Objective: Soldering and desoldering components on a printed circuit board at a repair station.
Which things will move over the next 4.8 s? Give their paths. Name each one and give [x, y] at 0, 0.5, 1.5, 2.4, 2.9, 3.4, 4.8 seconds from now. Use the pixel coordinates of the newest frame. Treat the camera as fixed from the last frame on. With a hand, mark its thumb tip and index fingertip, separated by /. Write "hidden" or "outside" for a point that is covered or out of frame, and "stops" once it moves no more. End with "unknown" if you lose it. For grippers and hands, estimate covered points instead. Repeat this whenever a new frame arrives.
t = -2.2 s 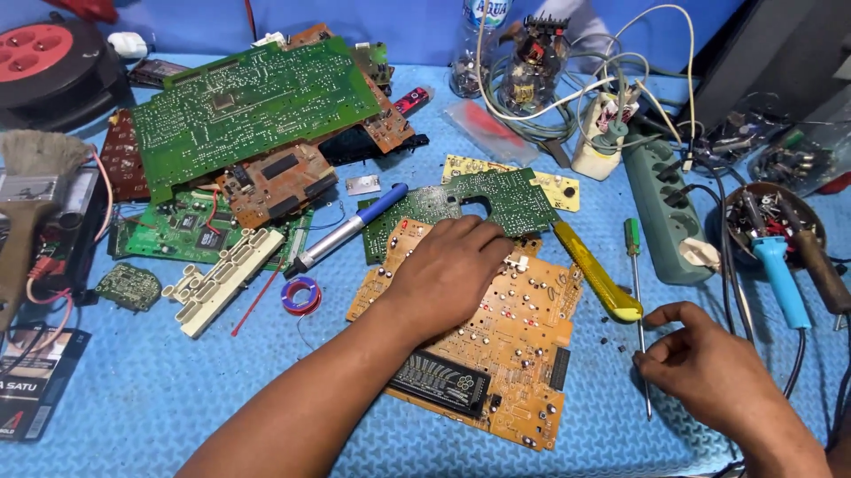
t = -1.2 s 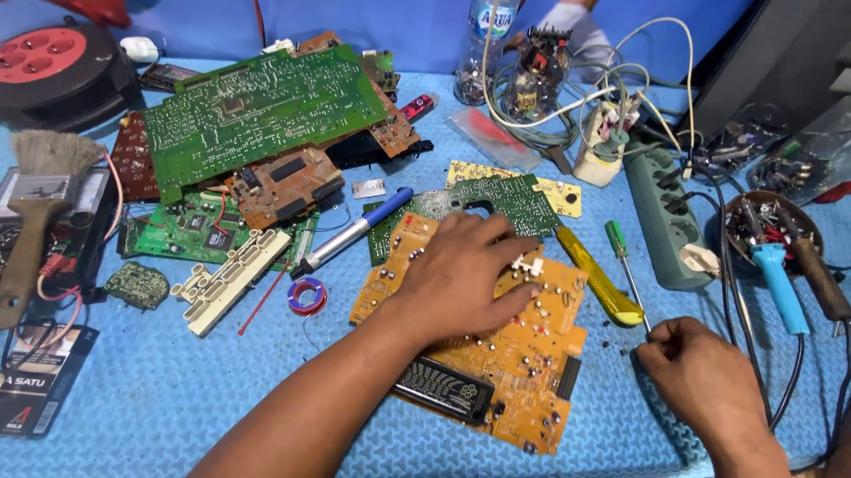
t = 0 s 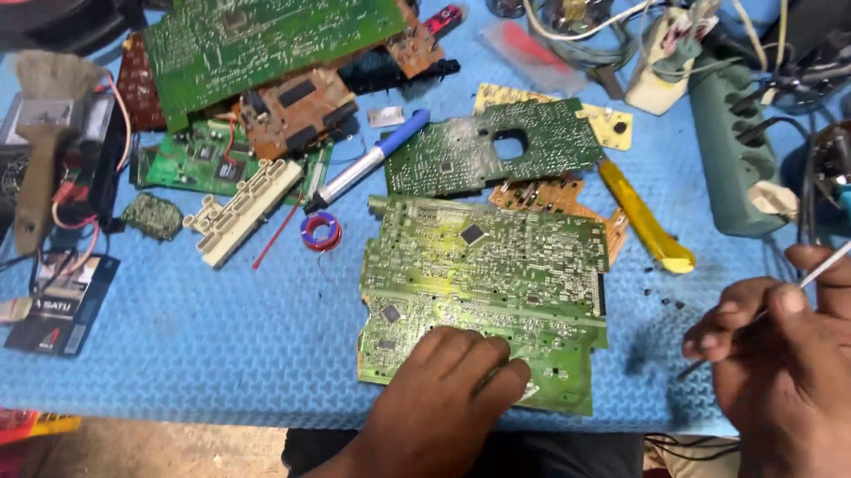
green-handled screwdriver: [818, 270] [730, 301] [697, 395] [674, 326] [671, 328] [631, 335] [617, 330]
left hand: [498, 398]/[519, 373] [514, 399]/[501, 334] [505, 403]/[493, 334] [509, 404]/[494, 331] [507, 404]/[493, 333] [507, 388]/[490, 337] [475, 397]/[454, 354]
right hand: [788, 299]/[794, 253] [741, 314]/[635, 369] [687, 412]/[573, 419] [674, 351]/[562, 372] [679, 353]/[564, 374] [559, 368]/[513, 392] [658, 342]/[548, 385]

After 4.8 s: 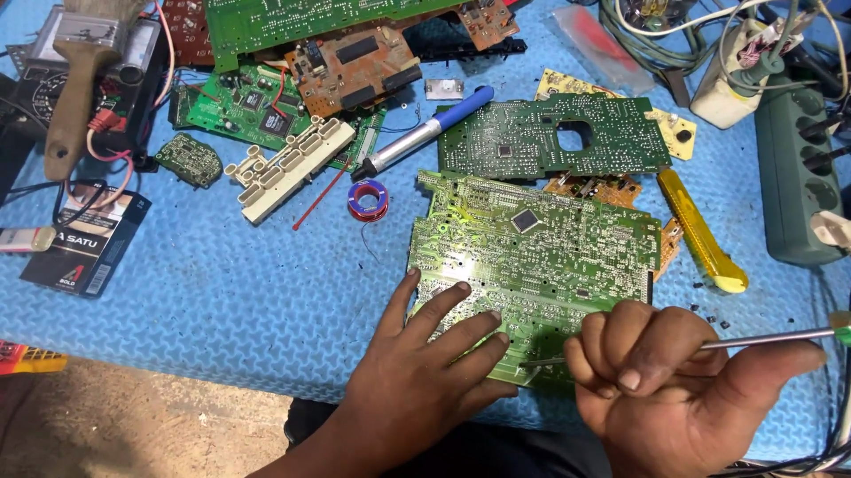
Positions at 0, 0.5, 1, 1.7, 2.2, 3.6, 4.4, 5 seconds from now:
green-handled screwdriver: [751, 341] [737, 357] [765, 294] [768, 343] [753, 345] [802, 340] [814, 332] [771, 311]
right hand: [801, 360]/[640, 390] [768, 376]/[602, 395] [755, 307]/[629, 362] [780, 358]/[631, 378] [762, 355]/[617, 383] [845, 361]/[682, 371] outside/[717, 372] [813, 325]/[664, 356]

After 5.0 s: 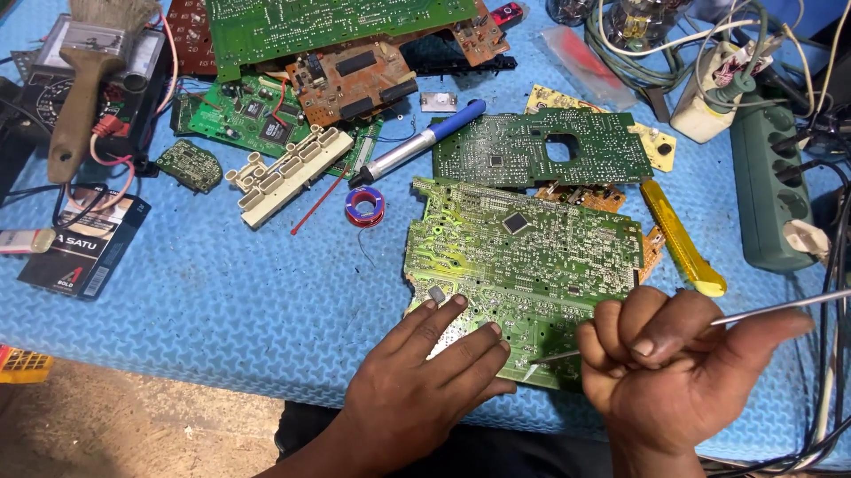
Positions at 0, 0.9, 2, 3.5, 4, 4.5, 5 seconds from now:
green-handled screwdriver: [751, 315] [737, 297] [730, 303] [781, 322] [777, 341] [759, 333] [749, 316]
left hand: [518, 384]/[505, 349] [521, 384]/[504, 354] [522, 384]/[507, 351] [525, 382]/[511, 347] [521, 386]/[511, 352] [523, 385]/[513, 352] [495, 373]/[512, 356]
right hand: [789, 327]/[654, 359] [764, 303]/[642, 366] [758, 320]/[631, 354] [819, 334]/[676, 367] [828, 359]/[659, 383] [784, 348]/[631, 378] [732, 336]/[606, 374]

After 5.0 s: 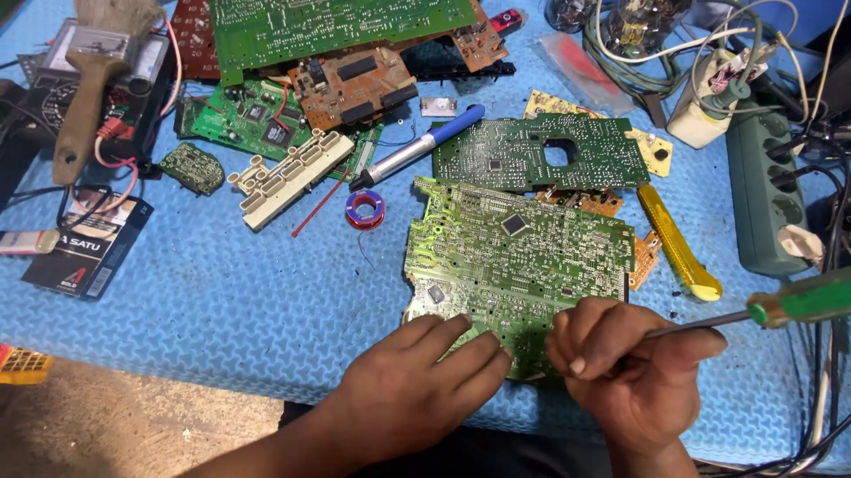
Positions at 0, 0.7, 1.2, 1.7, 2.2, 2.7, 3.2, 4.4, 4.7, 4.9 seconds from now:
large orange and green circuit board with display: [519, 281] [524, 285] [530, 277] [534, 276] [532, 277] [536, 275] [530, 278] [524, 284] stops
green-handled screwdriver: [725, 319] [654, 327] [637, 351] [635, 365] [633, 373] [644, 373] [609, 374] [791, 294] [739, 271] [751, 278]
small white plastic LED holder: hidden hidden hidden hidden hidden [546, 370] [545, 444] [690, 321] [673, 300] [669, 299]
left hand: [483, 374]/[500, 358] [527, 375]/[499, 364] [537, 442]/[523, 422] [544, 371]/[555, 351] [548, 376]/[557, 363] [539, 380]/[538, 376] [525, 461]/[533, 432] [500, 388]/[487, 338] [460, 373]/[472, 318] [446, 374]/[460, 335]
right hand: [708, 338]/[589, 376] [572, 406]/[584, 339] [577, 383]/[588, 362] [580, 385]/[589, 367] [580, 386]/[589, 366] [585, 379]/[598, 357] [570, 384]/[578, 365] [723, 339]/[727, 331] [708, 306]/[709, 309] [703, 319]/[710, 304]

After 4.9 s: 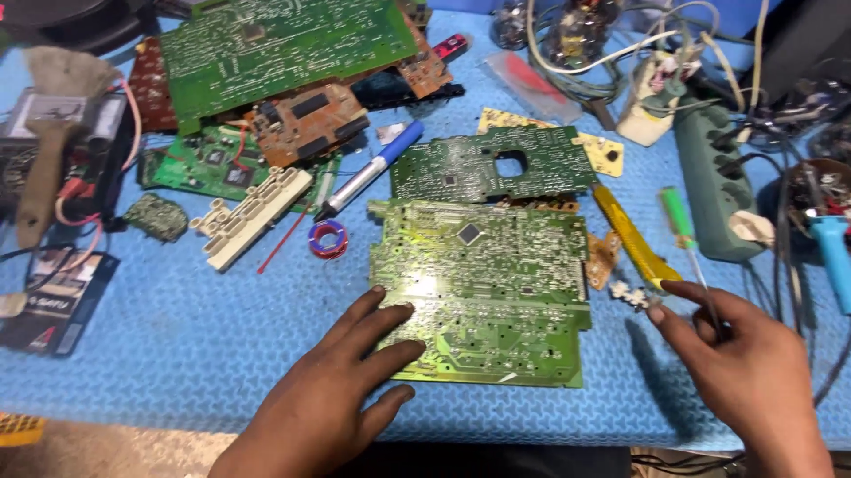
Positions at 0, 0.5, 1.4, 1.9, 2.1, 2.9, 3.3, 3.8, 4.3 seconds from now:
large orange and green circuit board with display: [479, 295] [493, 292] [544, 250] [486, 332] [479, 332] [479, 342] stops
green-handled screwdriver: [697, 266] [671, 339] outside [598, 205] [579, 216] [590, 238] [549, 243] [586, 195] [559, 198]
left hand: [410, 392]/[421, 351] [395, 375]/[420, 348] [400, 190]/[419, 146] [413, 225]/[427, 211] [416, 233]/[426, 216] [488, 253]/[502, 235] [489, 250]/[497, 242] [494, 253]/[499, 248] [495, 252]/[497, 249]
right hand: [658, 310]/[665, 294] [615, 390]/[612, 351] [749, 226]/[759, 193] [583, 261]/[578, 242] [570, 262]/[565, 249] [627, 281]/[616, 259] [587, 288]/[583, 274] [619, 236]/[620, 209] [577, 224]/[578, 204]

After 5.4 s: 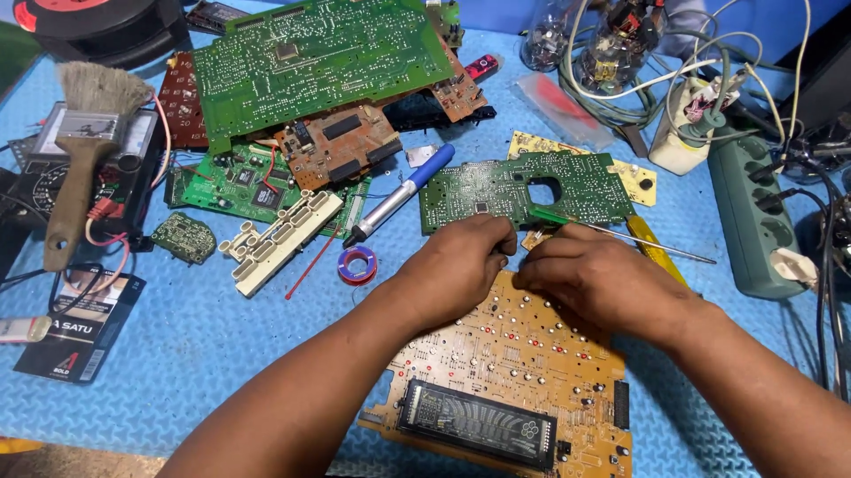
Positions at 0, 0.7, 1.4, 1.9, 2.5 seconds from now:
left hand: [496, 256]/[509, 253] [539, 282]/[538, 266] [511, 267]/[529, 260] stops
right hand: [531, 287]/[517, 285] [547, 284]/[541, 271] [553, 302]/[540, 291] [563, 303]/[541, 291] [569, 305]/[537, 292]

